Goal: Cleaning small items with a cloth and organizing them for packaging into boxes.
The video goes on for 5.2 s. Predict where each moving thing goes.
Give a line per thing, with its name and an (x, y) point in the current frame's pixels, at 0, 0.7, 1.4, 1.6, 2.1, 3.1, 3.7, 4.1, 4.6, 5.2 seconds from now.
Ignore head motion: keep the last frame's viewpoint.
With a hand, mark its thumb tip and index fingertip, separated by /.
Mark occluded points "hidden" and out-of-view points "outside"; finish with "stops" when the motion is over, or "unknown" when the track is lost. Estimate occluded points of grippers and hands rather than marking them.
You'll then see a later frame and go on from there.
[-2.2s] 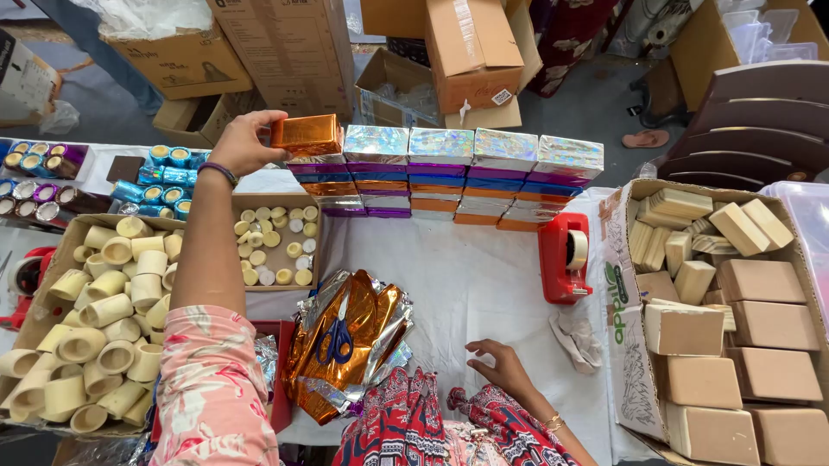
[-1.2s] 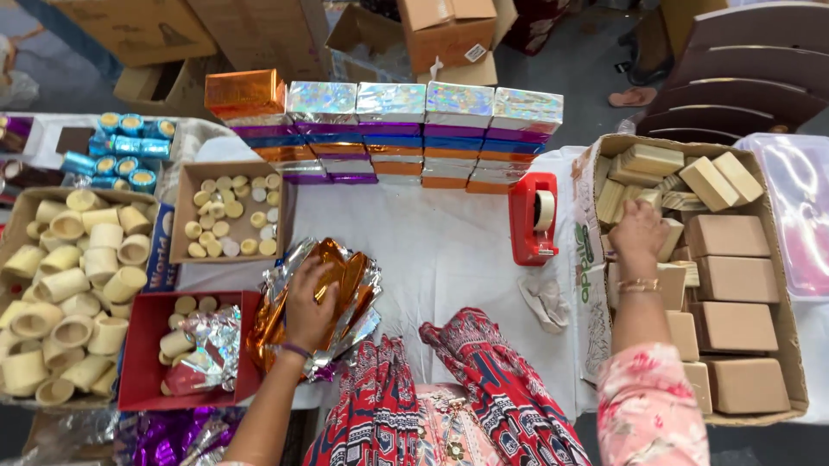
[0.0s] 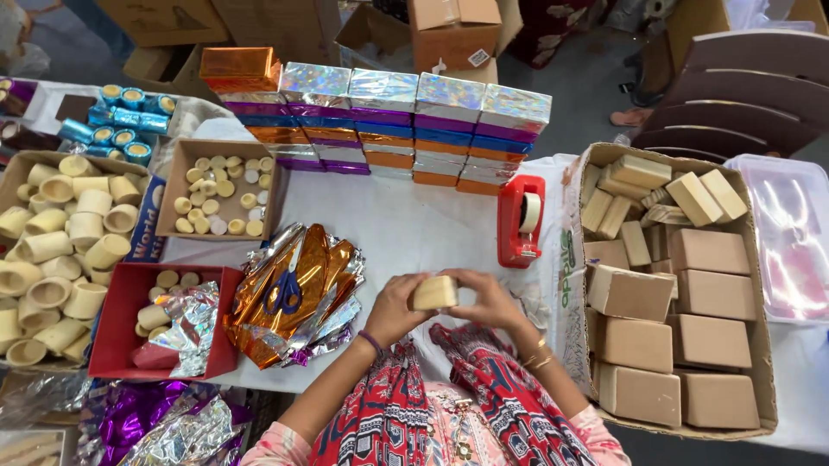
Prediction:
small pale wooden block: (434, 293) (427, 278) (411, 282) (423, 274) (416, 283) (428, 276) (412, 283) (408, 284) (422, 270) (414, 280)
white cleaning cloth: (534, 308) (485, 285) (428, 265) (404, 280) (437, 257) (412, 288) (431, 257) (425, 262) (404, 277) (437, 254)
left hand: (436, 313)/(423, 263) (422, 297)/(410, 272) (416, 299)/(401, 271) (408, 297)/(396, 277) (406, 305)/(398, 277) (409, 295)/(401, 277) stops
right hand: (445, 312)/(441, 275) (493, 300)/(492, 288) (420, 279)/(420, 270) (410, 289)/(409, 280) (425, 275)/(424, 264) (413, 295)/(405, 282) (425, 270)/(425, 257) (417, 276)/(419, 270) (405, 286)/(404, 278) (427, 269)/(427, 265)

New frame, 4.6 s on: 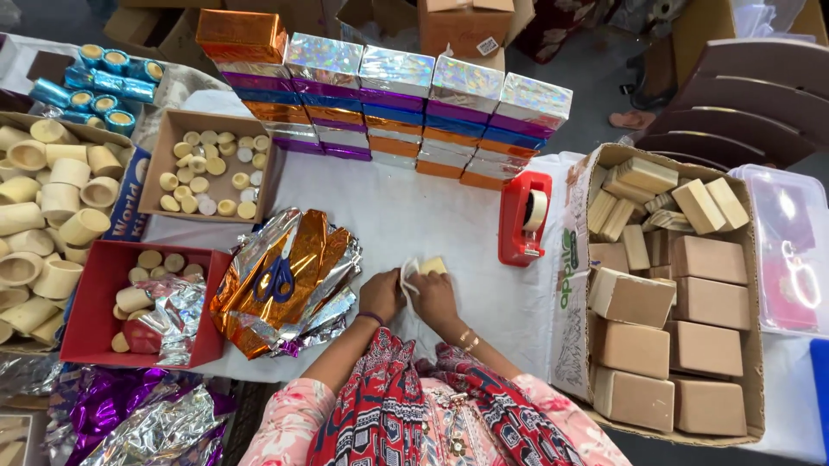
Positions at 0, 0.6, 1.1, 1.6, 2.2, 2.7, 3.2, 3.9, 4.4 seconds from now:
small pale wooden block: (429, 268) (419, 277) (409, 282) (429, 273) (435, 272) (429, 274) (429, 280) (434, 271) (411, 283)
white cleaning cloth: (409, 274) (444, 252) (420, 258) (409, 278) (406, 269) (415, 280) (467, 301) (413, 273) (424, 263)
right hand: (414, 286)/(414, 277) (438, 269)/(437, 264) (424, 270)/(422, 259) (415, 296)/(414, 292) (413, 284)/(410, 278) (425, 295)/(421, 287) (462, 314)/(464, 302) (414, 290)/(408, 274) (437, 286)/(424, 270)

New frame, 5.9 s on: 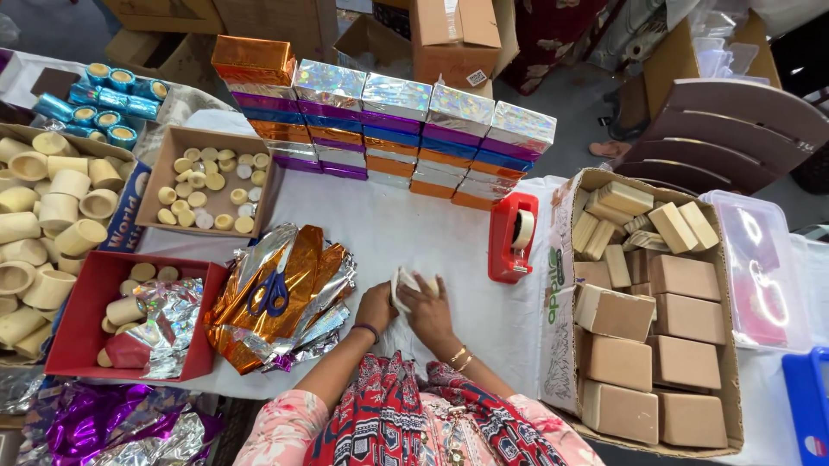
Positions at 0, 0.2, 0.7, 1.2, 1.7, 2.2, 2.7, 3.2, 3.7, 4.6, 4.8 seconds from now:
small pale wooden block: (422, 286) (411, 294) (399, 300) (424, 290) (400, 299) (406, 298) (403, 297) (415, 290) (403, 292) (416, 285) (408, 290)
white cleaning cloth: (403, 286) (437, 275) (410, 284) (403, 291) (416, 286) (429, 285) (417, 281) (449, 275) (415, 276) (404, 297) (428, 284)
right hand: (407, 309)/(398, 292) (440, 301)/(430, 281) (420, 312)/(409, 288) (411, 312)/(400, 293) (424, 310)/(411, 293) (432, 306)/(422, 291) (427, 307)/(416, 287) (447, 293)/(446, 273) (417, 298)/(409, 277) (415, 312)/(405, 301) (433, 297)/(426, 287)

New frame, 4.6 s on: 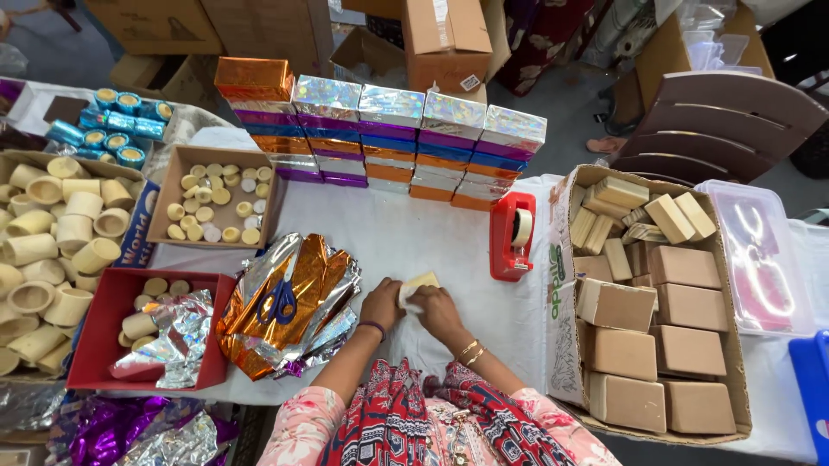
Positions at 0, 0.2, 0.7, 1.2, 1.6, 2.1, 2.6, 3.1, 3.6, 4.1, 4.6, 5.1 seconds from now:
small pale wooden block: (420, 285) (412, 291) (405, 298) (419, 287) (418, 288) (422, 288) (406, 299) (406, 296) (404, 297) (422, 286) (420, 286) (412, 291)
white cleaning cloth: (408, 298) (431, 284) (415, 286) (402, 302) (404, 297) (402, 300) (429, 289) (424, 278) (419, 287) (400, 293) (400, 299) (411, 301)
right hand: (420, 312)/(409, 301) (436, 296)/(430, 286) (418, 300)/(413, 285) (408, 318)/(399, 301) (419, 316)/(408, 301) (404, 317)/(397, 304) (437, 305)/(425, 289) (423, 291)/(421, 277) (420, 295)/(419, 275) (408, 307)/(395, 288) (403, 313)/(396, 299) (415, 312)/(409, 299)

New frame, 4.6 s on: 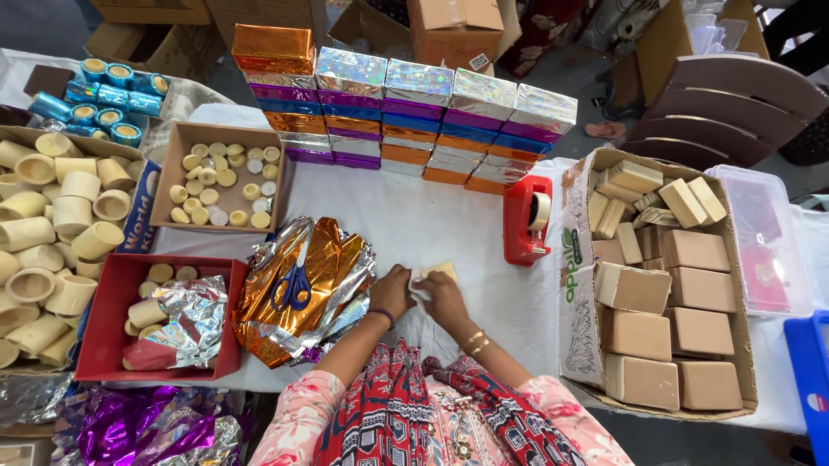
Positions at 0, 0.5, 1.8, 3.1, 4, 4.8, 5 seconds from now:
small pale wooden block: (438, 272) (430, 277) (435, 278) (423, 285) (423, 294) (443, 257) (422, 260)
white cleaning cloth: (420, 285) (430, 287) (444, 290) (428, 287) (443, 284) (421, 263) (440, 250)
left hand: (417, 300)/(412, 277) (419, 300)/(413, 274) (419, 296)/(417, 275) (422, 303)/(421, 284) (418, 304)/(422, 287) (415, 272)/(416, 258) (422, 272)/(420, 258)
right hand: (422, 298)/(416, 285) (435, 298)/(428, 285) (439, 297)/(438, 284) (446, 301)/(438, 279) (447, 308)/(435, 287) (436, 275)/(422, 253) (441, 268)/(434, 247)

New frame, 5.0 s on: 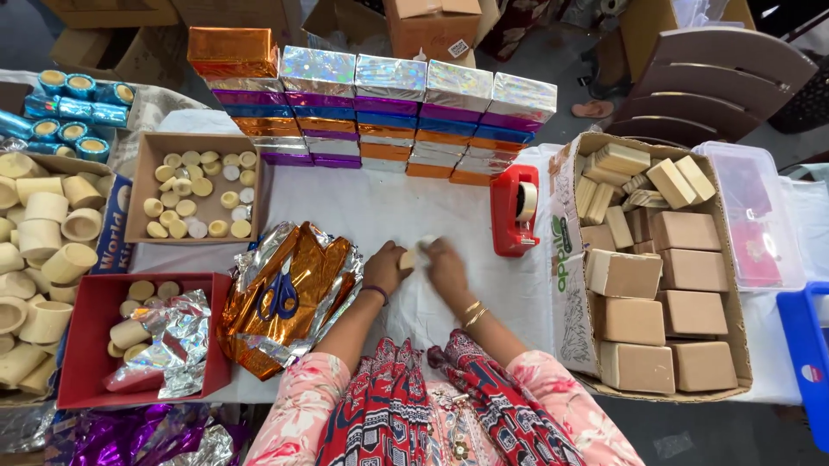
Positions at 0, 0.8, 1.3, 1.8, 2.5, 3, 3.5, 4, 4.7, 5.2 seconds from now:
small pale wooden block: (408, 259) (429, 252) (407, 261) (414, 257) (415, 254) (411, 252) (401, 276) (417, 262) (419, 261) (414, 267)
white cleaning cloth: (425, 249) (411, 258) (425, 258) (438, 241) (454, 240) (433, 239) (416, 264) (401, 277) (401, 275) (447, 252)
left hand: (408, 271)/(405, 257) (408, 268)/(405, 258) (407, 266)/(404, 257) (411, 270)/(406, 258) (412, 273)/(407, 256) (406, 274)/(398, 247) (405, 288)/(398, 265) (396, 287)/(395, 270) (397, 288)/(395, 272) (405, 282)/(401, 262)
right hand: (427, 266)/(419, 246) (421, 275)/(414, 255) (423, 264)/(421, 250) (435, 255)/(434, 240) (451, 247)/(455, 237) (431, 253)/(426, 235) (417, 281)/(409, 260) (416, 289)/(401, 270) (412, 286)/(402, 266) (448, 260)/(448, 248)

